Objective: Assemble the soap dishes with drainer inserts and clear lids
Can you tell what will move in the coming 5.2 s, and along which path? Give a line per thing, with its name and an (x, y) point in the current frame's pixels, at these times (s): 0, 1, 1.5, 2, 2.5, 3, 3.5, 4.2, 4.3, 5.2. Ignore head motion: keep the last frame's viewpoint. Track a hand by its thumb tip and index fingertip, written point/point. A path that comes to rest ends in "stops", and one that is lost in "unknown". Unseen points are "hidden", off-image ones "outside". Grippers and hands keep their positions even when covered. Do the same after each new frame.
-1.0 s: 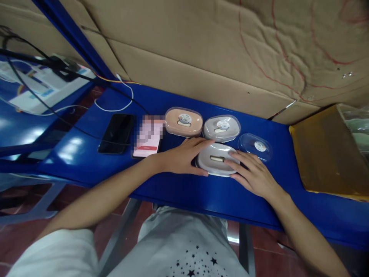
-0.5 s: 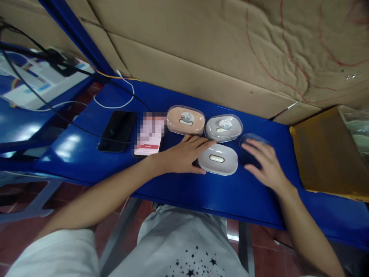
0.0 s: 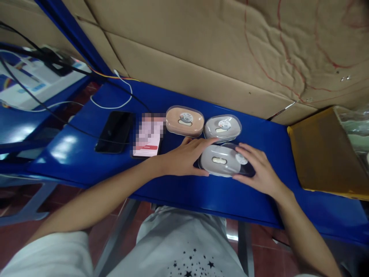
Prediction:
peach drainer insert: (184, 122) (184, 122) (184, 122) (184, 122) (184, 122) (197, 122) (203, 121) (204, 109) stops
grey drainer insert: (219, 161) (223, 172) (221, 173) (221, 173) (221, 173) (221, 173) (221, 173) (221, 173) (221, 173) (228, 160)
grey drainer insert: (223, 129) (223, 129) (223, 129) (223, 129) (223, 129) (227, 133) (241, 119) (249, 118) stops
clear lid with sticker: (234, 159) (224, 172) (223, 172) (223, 172) (223, 172) (223, 172) (223, 172) (220, 172) (219, 172) (247, 125)
clear lid with sticker: (185, 120) (185, 120) (190, 122) (202, 105) (202, 104) (188, 97) stops
clear lid with sticker: (223, 127) (223, 127) (224, 128) (241, 117) (240, 116) (236, 115) stops
left hand: (209, 176)/(220, 140) (211, 189)/(227, 155) (195, 140)/(199, 120) (206, 121)/(205, 100) (203, 120)/(205, 109) (197, 135)/(201, 129) (204, 129)/(205, 126) (199, 121)/(204, 118) (197, 121)/(203, 117) (220, 172)/(227, 162)
right hand: (235, 174)/(238, 147) (239, 185)/(235, 152) (229, 143)/(225, 117) (241, 127)/(238, 115) (235, 127)/(230, 119) (227, 142)/(222, 134) (244, 126)/(239, 119) (221, 190)/(205, 158) (220, 189)/(203, 158) (250, 138)/(242, 125)

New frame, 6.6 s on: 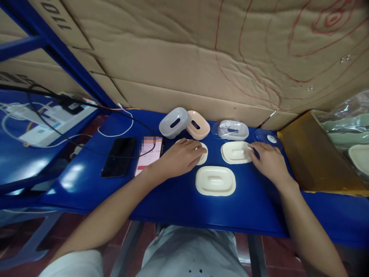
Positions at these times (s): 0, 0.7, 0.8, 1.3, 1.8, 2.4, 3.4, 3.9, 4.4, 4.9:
peach drainer insert: (197, 125) (197, 125) (197, 125) (196, 124) (227, 133) (215, 153) (204, 158) stops
cream soap dish base: (194, 153) (194, 155) (194, 154) (193, 155) (191, 155) (199, 161) (204, 170) stops
cream soap dish base: (216, 181) (223, 176) (227, 172) (241, 171) stops
cream soap dish base: (237, 152) (248, 150) stops
left hand: (198, 153)/(203, 153) (186, 164)/(197, 149) (187, 164)/(198, 149) (187, 166)/(197, 144) (187, 167)/(195, 148) (195, 170)/(199, 139) (194, 170)/(203, 145) (196, 171)/(203, 154) (195, 170)/(202, 158) (199, 169)/(204, 157)
right hand: (250, 150)/(249, 147) (225, 190)/(217, 171) (230, 187)/(223, 168) (198, 140)/(200, 123) (229, 145)/(233, 135) (222, 169)/(223, 160) (220, 171)/(214, 164) (219, 173)/(212, 166) (217, 173)/(208, 165) (219, 173)/(208, 164)

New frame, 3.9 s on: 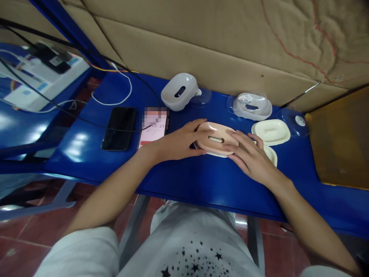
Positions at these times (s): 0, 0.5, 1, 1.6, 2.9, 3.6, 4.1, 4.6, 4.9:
grey drainer insert: (180, 92) (180, 92) (180, 92) (181, 89) (214, 130) (166, 84) (167, 86) stops
clear lid with sticker: (242, 105) (242, 105) (242, 105) (242, 105) (242, 105) (247, 105) (251, 105) (231, 137) (224, 141)
left hand: (205, 152)/(214, 134) (203, 151)/(213, 138) (209, 150)/(216, 137) (191, 101)/(173, 74) (206, 146)/(216, 117) (176, 95)/(167, 74) (189, 108)/(184, 87) (204, 155)/(213, 114) (204, 154)/(214, 119)
right hand: (231, 156)/(223, 148) (229, 156)/(220, 146) (230, 156)/(219, 145) (244, 151)/(233, 143) (237, 154)/(237, 135) (253, 123)/(258, 99) (251, 116)/(260, 95) (237, 150)/(247, 129) (226, 156)/(235, 135)

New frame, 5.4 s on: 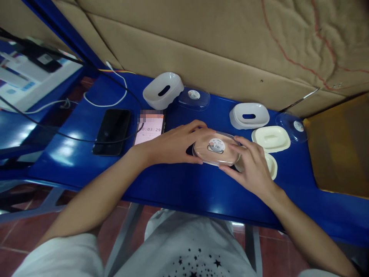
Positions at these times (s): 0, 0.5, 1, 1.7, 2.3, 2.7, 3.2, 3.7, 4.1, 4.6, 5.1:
peach drainer insert: (215, 149) (215, 148) (215, 143) (213, 145) (215, 145) (201, 130) (205, 134) (203, 131) stops
grey drainer insert: (249, 116) (249, 116) (249, 116) (249, 116) (249, 116) (249, 116) (249, 116) (250, 113) (254, 123) (253, 162) (244, 165)
clear lid with sticker: (218, 148) (217, 147) (215, 142) (214, 143) (215, 143) (201, 128) (204, 132) (201, 128) stops
cream soap dish base: (263, 165) (263, 165) (263, 165) (263, 165) (255, 163) (240, 162) (240, 163) (241, 161) (250, 165) (254, 175) (243, 179)
left hand: (203, 162)/(218, 134) (201, 160)/(217, 135) (201, 156)/(214, 131) (200, 130)/(206, 111) (208, 159)/(217, 131) (193, 141)/(201, 120) (214, 135)/(219, 118) (241, 126)/(249, 103) (242, 139)/(253, 114) (237, 171)/(253, 157) (228, 178)/(246, 161)
right hand: (221, 165)/(228, 146) (220, 168)/(225, 145) (222, 161)/(224, 139) (225, 162)/(223, 140) (251, 174)/(251, 147) (241, 169)/(237, 145) (245, 170)/(244, 147) (241, 176)/(239, 144) (256, 181)/(251, 151) (264, 189)/(273, 161) (251, 186)/(247, 169)

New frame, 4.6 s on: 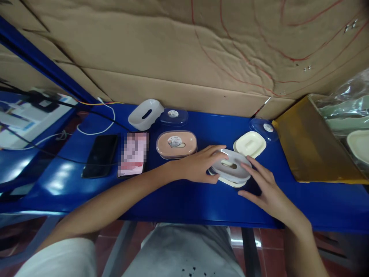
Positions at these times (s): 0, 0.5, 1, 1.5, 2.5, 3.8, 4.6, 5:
grey drainer insert: (146, 115) (146, 115) (153, 112) (149, 114) (193, 166) (212, 165) (207, 165) (207, 165)
grey drainer insert: (229, 165) (223, 169) (216, 158) (215, 138) stops
clear lid with sticker: (264, 129) (264, 129) (264, 129) (264, 129) (264, 129) (264, 129) (261, 129) (256, 133)
cream soap dish base: (232, 177) (223, 182) hidden hidden hidden hidden hidden hidden
cream soap dish base: (250, 145) (250, 145) (250, 145) (248, 147) (219, 193) (211, 178) hidden hidden
left hand: (216, 176)/(228, 160) (210, 184)/(222, 165) (167, 120)/(157, 99) (156, 122)/(147, 108) (188, 184)/(187, 157) (203, 181)/(212, 162) (181, 142)/(183, 129) (174, 132)/(173, 119)
right hand: (243, 189)/(244, 161) (232, 188)/(223, 172) (223, 170)/(216, 155) (236, 162)/(237, 141) (228, 208)/(215, 191) (222, 179)/(211, 164) (247, 144)/(250, 129) (249, 145)/(255, 130)

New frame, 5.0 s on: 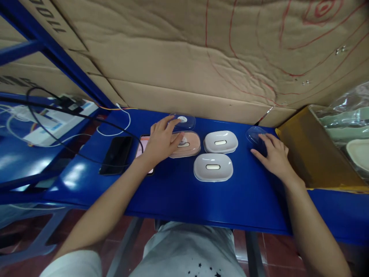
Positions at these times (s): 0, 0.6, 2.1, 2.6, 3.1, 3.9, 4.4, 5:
clear lid with sticker: (259, 138) (259, 138) (215, 165) stops
clear lid with sticker: (182, 122) (182, 122) (182, 122) (182, 122) (182, 122) (186, 118) (188, 115) (229, 139)
left hand: (184, 135)/(183, 123) (205, 180)/(213, 163) (205, 179)/(213, 153) (205, 179)/(214, 153) (208, 175)/(214, 153) unknown
right hand: (253, 149)/(258, 135) (259, 142)/(263, 136) (224, 182)/(218, 163) (224, 182)/(217, 163) (225, 179)/(218, 161) (233, 168)/(229, 150) (234, 166)/(230, 150) (237, 156)/(241, 136)

